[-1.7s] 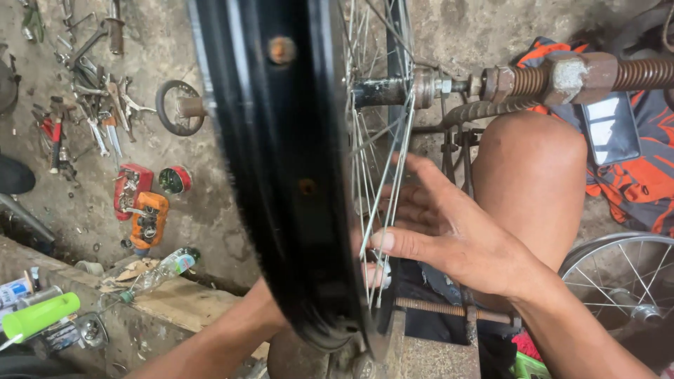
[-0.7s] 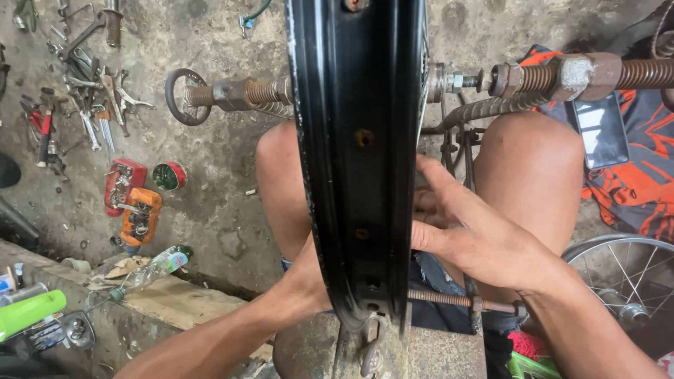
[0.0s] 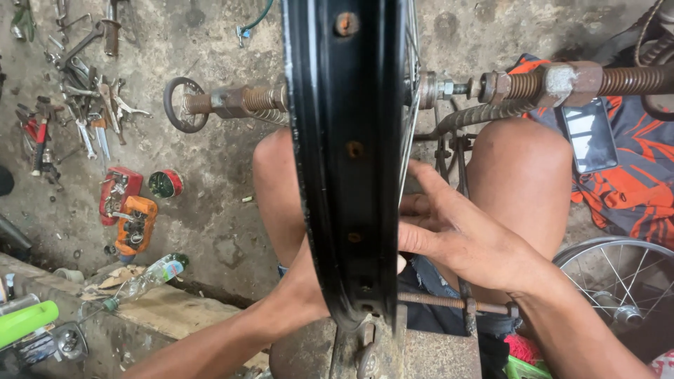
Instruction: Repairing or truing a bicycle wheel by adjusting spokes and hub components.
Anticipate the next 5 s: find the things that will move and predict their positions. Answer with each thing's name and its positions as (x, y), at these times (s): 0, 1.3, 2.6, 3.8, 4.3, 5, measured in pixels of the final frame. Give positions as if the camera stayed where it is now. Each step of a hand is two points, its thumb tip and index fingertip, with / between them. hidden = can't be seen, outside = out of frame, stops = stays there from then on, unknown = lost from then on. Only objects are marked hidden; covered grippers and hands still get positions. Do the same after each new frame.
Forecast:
black spoked bicycle wheel: (351, 137) (351, 134) (409, 141) (430, 117) (414, 128) (414, 128)
thin rusty threaded gauge bolt: (458, 303) (458, 303) (458, 303) (458, 303) (458, 303) (475, 292)
left hand: (391, 261)/(381, 245) (375, 247)/(384, 237) (392, 241)/(385, 249) (333, 237)/(334, 226) (320, 236)/(321, 226) (317, 236)/(321, 225)
right hand: (392, 230)/(383, 167) (401, 232)/(399, 168) (409, 222)/(392, 207) (425, 215)/(423, 202) (526, 275)/(518, 246) (537, 270)/(513, 281)

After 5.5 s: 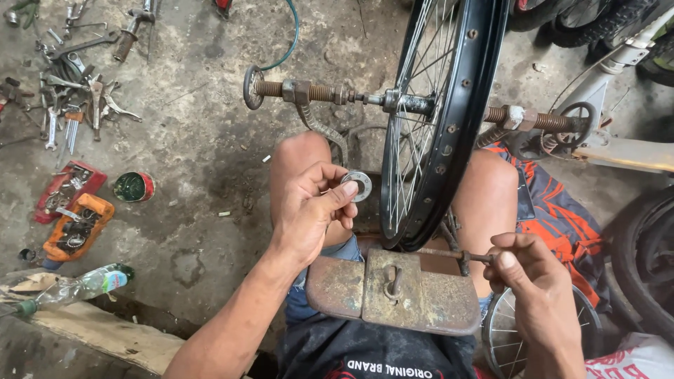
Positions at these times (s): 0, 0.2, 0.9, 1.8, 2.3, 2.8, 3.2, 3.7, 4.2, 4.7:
black spoked bicycle wheel: (440, 107) (440, 107) (440, 107) (435, 114) (412, 121) (365, 131) (360, 138) (364, 141) (438, 147) (439, 139)
round metal spoke wrench: (356, 186) (355, 187) (357, 186) (371, 200) (386, 215) (402, 229) (400, 234) (406, 242) (401, 239) (395, 236)
left hand: (349, 185)/(352, 181) (349, 184)/(352, 182) (350, 184)/(353, 181) (364, 192)/(366, 190) (377, 226)/(382, 224) (391, 212)/(391, 212) (373, 236)/(373, 227) (388, 222)/(384, 220) (362, 264)/(390, 222) (364, 270)/(389, 234)
right hand: (516, 248)/(492, 251) (499, 252)/(503, 233) (462, 218)/(480, 172) (425, 243)/(442, 236) (437, 241)/(443, 233) (407, 228)/(408, 224) (408, 236)/(412, 233) (399, 232)/(407, 232) (409, 237)/(409, 234) (405, 228)/(408, 219)

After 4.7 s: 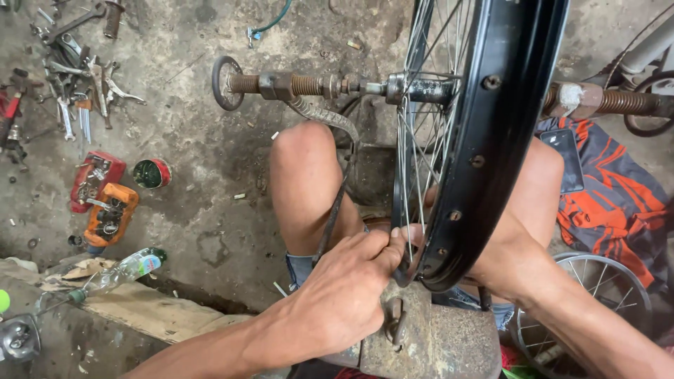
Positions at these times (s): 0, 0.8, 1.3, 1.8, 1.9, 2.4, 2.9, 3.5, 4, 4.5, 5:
black spoked bicycle wheel: (469, 116) (481, 113) (480, 113) (483, 114) (486, 113) (489, 115) (480, 113) (471, 110) (467, 113) (475, 114) (475, 115)
left hand: (370, 286)/(401, 243) (365, 299)/(393, 265) (386, 274)/(394, 267) (411, 259)/(411, 255) (411, 257)/(411, 251) (403, 251)/(393, 250) (383, 273)/(383, 265) (377, 279)/(389, 271) (373, 272)/(385, 271) (377, 273)/(385, 271) (390, 260)/(405, 252)
right hand: (420, 233)/(424, 221) (425, 255)/(401, 233) (429, 248)/(412, 235) (420, 242)/(419, 244) (419, 245)/(417, 245) (409, 241)/(423, 255) (431, 235)/(456, 252) (425, 253)/(435, 258) (436, 240)/(432, 213) (429, 246)/(414, 231) (418, 248)/(424, 246)

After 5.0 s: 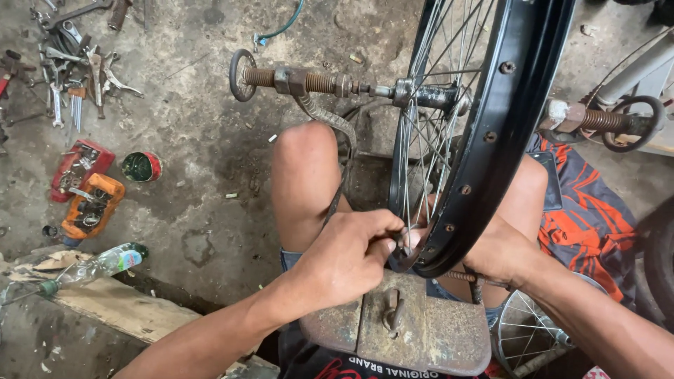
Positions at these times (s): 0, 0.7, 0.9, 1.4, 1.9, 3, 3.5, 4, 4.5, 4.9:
black spoked bicycle wheel: (472, 114) (477, 111) (475, 112) (471, 113) (459, 119) (452, 114) (439, 113) (424, 120) (475, 122) (482, 122)
left hand: (388, 250)/(403, 244) (387, 249)/(393, 216) (386, 250)/(396, 223) (380, 255)/(394, 246) (394, 255)/(390, 257) (397, 253)/(396, 248) (396, 246)/(394, 227) (408, 231)/(391, 231) (399, 243)/(399, 229) (403, 245)/(401, 229)
right hand: (415, 242)/(420, 241) (406, 230)/(413, 214) (408, 226)/(414, 217) (422, 224)/(410, 220) (429, 239)/(415, 224) (441, 252)/(417, 244) (428, 251)/(420, 248) (423, 239)/(413, 236) (417, 236)/(424, 239) (417, 236)/(423, 228)

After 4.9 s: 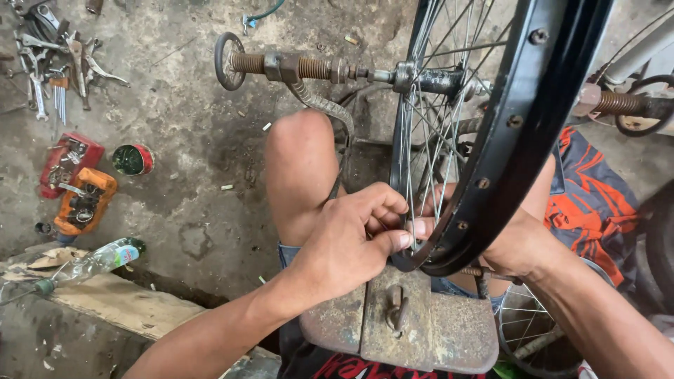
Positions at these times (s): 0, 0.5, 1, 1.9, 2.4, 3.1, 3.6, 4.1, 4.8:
black spoked bicycle wheel: (487, 105) (474, 104) (466, 99) (469, 101) (463, 111) (445, 114) (450, 115) (440, 114) (446, 117)
left hand: (405, 237)/(403, 220) (404, 233)/(402, 224) (401, 226)/(394, 223) (393, 243)/(394, 250) (393, 245)/(393, 251) (406, 253)/(407, 266) (405, 242)/(405, 254) (402, 242)/(406, 242) (398, 240)/(407, 236)
right hand: (419, 227)/(424, 219) (412, 226)/(433, 225) (412, 222)/(432, 213) (412, 218)/(435, 225) (443, 236)/(432, 234) (449, 247)/(432, 239) (436, 242)/(423, 241) (445, 236)/(432, 236) (413, 228)/(441, 227)

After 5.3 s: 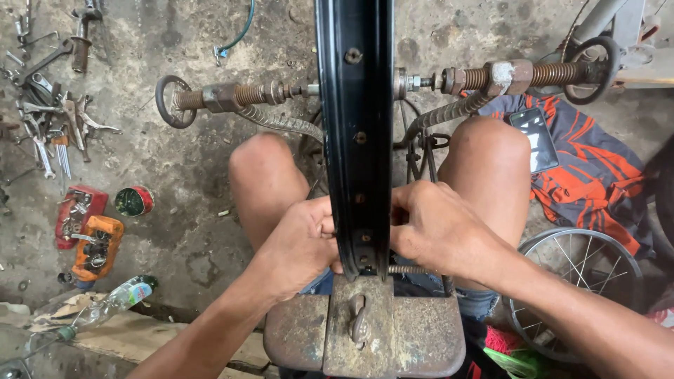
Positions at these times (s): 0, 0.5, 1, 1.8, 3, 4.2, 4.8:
black spoked bicycle wheel: (358, 111) (333, 115) (329, 118) (445, 116) (430, 104) (423, 121) (420, 106)
round metal spoke wrench: hidden (381, 236) (379, 229) (339, 237) (370, 242) (379, 255) (371, 225)
left hand: (360, 246)/(365, 230) (363, 236)/(355, 235) (365, 233)/(360, 224) (356, 262)/(347, 220) (358, 242)/(363, 227) (366, 255)/(360, 220) (379, 251)/(369, 241)
right hand: (392, 229)/(402, 232) (378, 211)/(384, 221) (374, 207)/(384, 211) (426, 239)/(422, 228) (449, 293)/(454, 269) (455, 302)/(460, 271) (417, 292)/(423, 273)

